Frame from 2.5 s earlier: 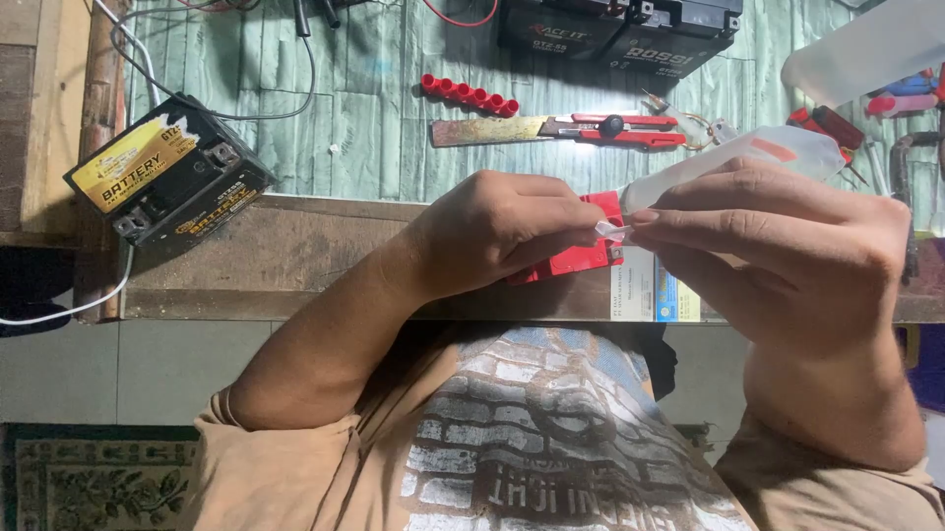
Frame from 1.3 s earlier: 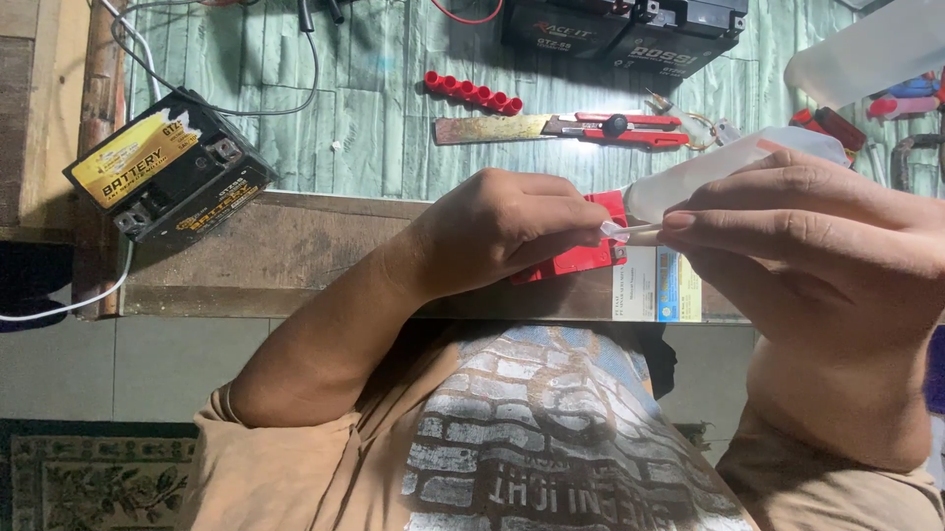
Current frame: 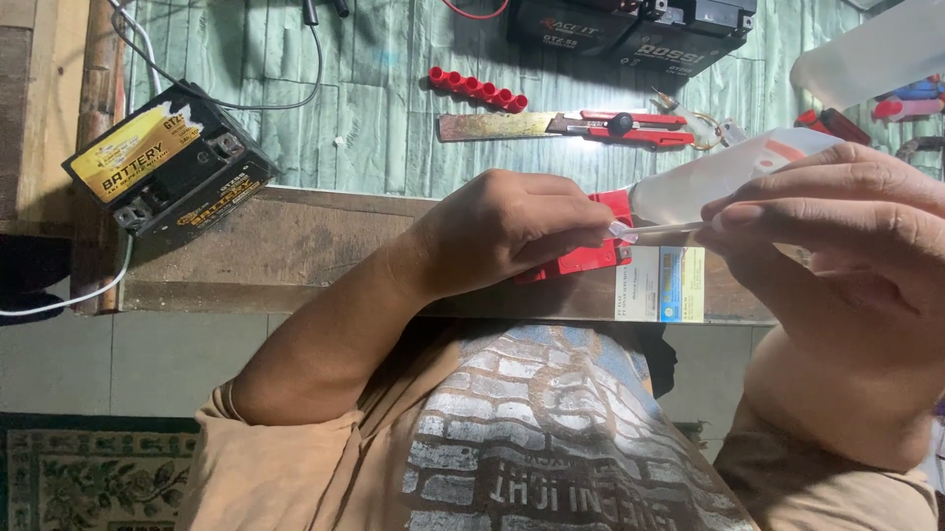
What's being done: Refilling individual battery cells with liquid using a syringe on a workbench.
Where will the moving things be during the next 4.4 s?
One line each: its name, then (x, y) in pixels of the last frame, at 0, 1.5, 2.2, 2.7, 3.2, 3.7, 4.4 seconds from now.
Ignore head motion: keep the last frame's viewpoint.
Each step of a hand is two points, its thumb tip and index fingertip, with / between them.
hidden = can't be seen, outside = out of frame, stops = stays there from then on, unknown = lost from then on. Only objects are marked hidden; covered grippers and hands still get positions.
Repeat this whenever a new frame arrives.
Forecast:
thin clear syringe with white plunger: (626, 233) (656, 227) (864, 207) outside outside outside (944, 190)
small red-topped six-cell battery: (576, 248) (569, 235) (575, 226) stops
left hand: (597, 247)/(611, 224) (578, 252)/(588, 206) (580, 265)/(588, 169) (570, 273)/(579, 175) (574, 268)/(578, 177) (576, 262)/(578, 182) (577, 257)/(581, 185)
right hand: (705, 224)/(734, 215) (640, 235)/(774, 169) (867, 216)/outside outside outside outside outside

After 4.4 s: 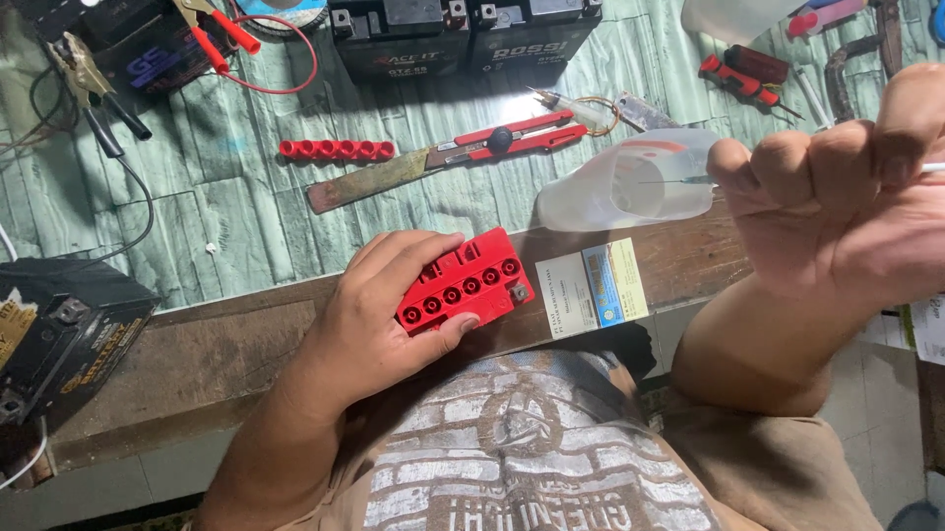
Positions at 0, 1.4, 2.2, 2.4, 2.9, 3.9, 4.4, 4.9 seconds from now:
thin clear syringe with white plunger: (827, 174) (759, 252) (469, 310) (446, 308) (431, 311) (478, 304) (481, 307) (485, 308)
small red-topped six-cell battery: (462, 288) (439, 296) (419, 305) (422, 301) (425, 299) (458, 297) stops
left hand: (474, 318)/(459, 238) (344, 327)/(419, 235) (351, 318)/(418, 255) (378, 295)/(417, 256) (392, 283)/(417, 263) (461, 311)/(472, 289) (464, 308)/(472, 295) (460, 307)/(469, 297)
right hand: (928, 133)/(889, 169) (889, 343)/(848, 345) (531, 333)/(501, 318) (505, 330)/(482, 319) (464, 318)/(457, 323) (489, 309)/(491, 299) (486, 316)/(503, 311) (488, 316)/(515, 313)

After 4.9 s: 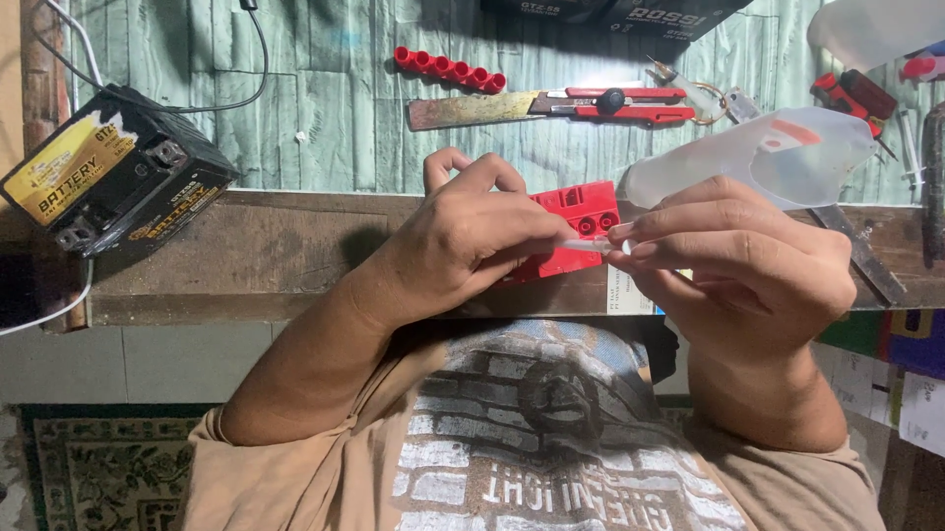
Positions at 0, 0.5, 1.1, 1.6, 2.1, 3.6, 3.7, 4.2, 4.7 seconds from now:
thin clear syringe with white plunger: (594, 246) (599, 245) (604, 248) (606, 248) (612, 248) (618, 250) stops
right hand: (609, 249)/(641, 249) (611, 246)/(658, 248) (623, 243)/(683, 255) (637, 237)/(699, 259) (666, 247)/(729, 255) (715, 249)/(786, 284) (724, 252)/(783, 281) (742, 252)/(805, 277) (726, 258)/(777, 270)

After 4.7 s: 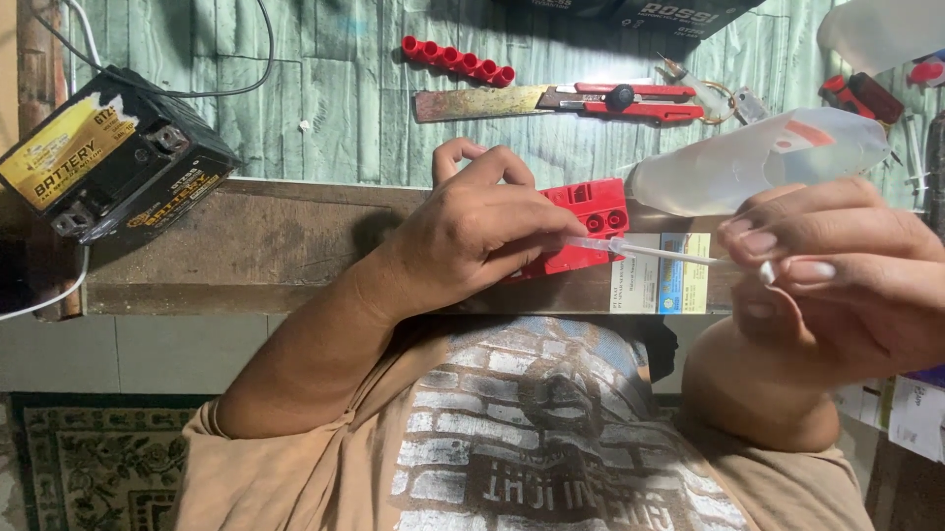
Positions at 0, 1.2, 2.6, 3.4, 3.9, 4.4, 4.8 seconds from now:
thin clear syringe with white plunger: (629, 248) (711, 266) outside outside (944, 204) (942, 205) (931, 209)
left hand: (562, 245)/(580, 230) (533, 217)/(564, 200) (555, 176)/(559, 171) stops
right hand: (739, 260)/(791, 273) (685, 263)/(925, 313) outside outside outside outside outside

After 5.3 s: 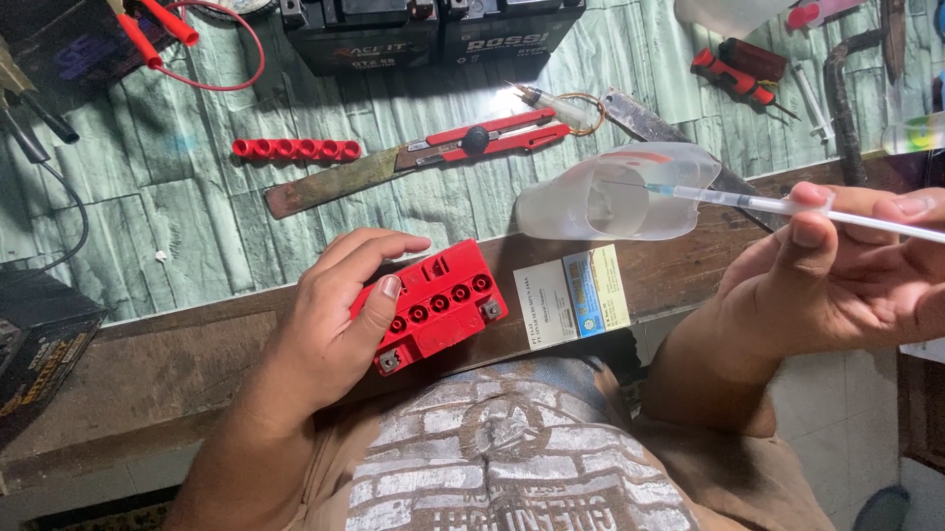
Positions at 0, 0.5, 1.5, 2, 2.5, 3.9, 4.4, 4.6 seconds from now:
thin clear syringe with white plunger: (794, 208) (789, 207) (773, 205) (819, 196) (794, 290) (616, 361) (567, 365) (541, 359)
small red-topped six-cell battery: (430, 307) (429, 306) (429, 306) (428, 307) (434, 314) (441, 326) stops
left hand: (388, 282)/(425, 248) (389, 283)/(424, 248) (390, 281)/(424, 247) (398, 292)/(417, 247) (447, 367)/(431, 264) (451, 374)/(441, 277) stops
right hand: (830, 212)/(932, 233) (831, 215)/(926, 219) (828, 221)/(879, 210) (890, 215)/(898, 198) (831, 280)/(856, 287) (650, 373)/(703, 369) (598, 382)/(666, 399) (563, 374)/(619, 393)

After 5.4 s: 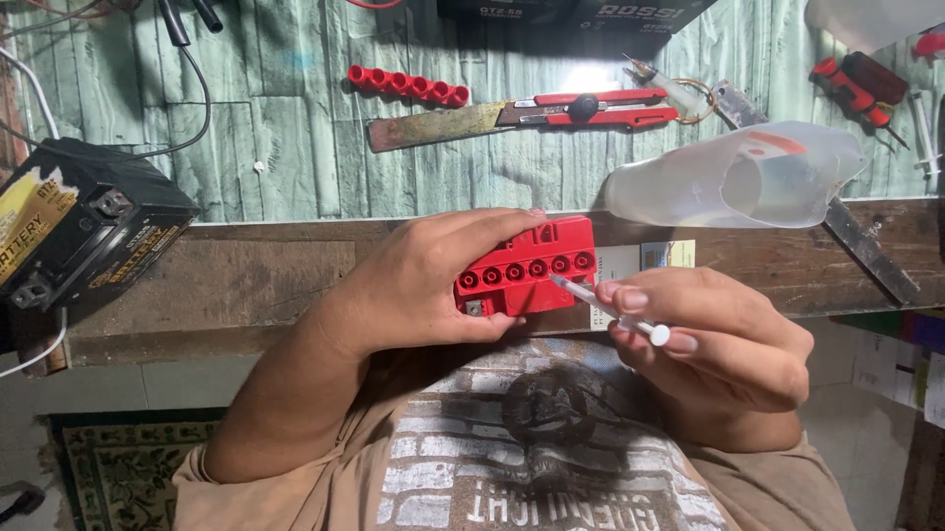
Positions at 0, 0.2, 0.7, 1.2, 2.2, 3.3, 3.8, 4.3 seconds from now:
thin clear syringe with white plunger: (608, 307) (583, 291) (562, 287) (559, 285) (540, 287) (542, 291) (545, 294) (548, 298)
small red-topped six-cell battery: (526, 268) (525, 269) (522, 272) (522, 285) (524, 296) (535, 292) stops
left hand: (514, 320)/(540, 216) (513, 318)/(539, 215) (529, 331)/(536, 221) (517, 307)/(529, 248) (541, 299)/(558, 274) (541, 284)/(558, 271) stops
right hand: (623, 326)/(673, 339) (600, 313)/(645, 312) (566, 304)/(609, 296) (570, 297)/(615, 273) (625, 284)/(604, 321) (692, 333)/(588, 315) (684, 340)/(573, 304) (687, 334)/(569, 308)

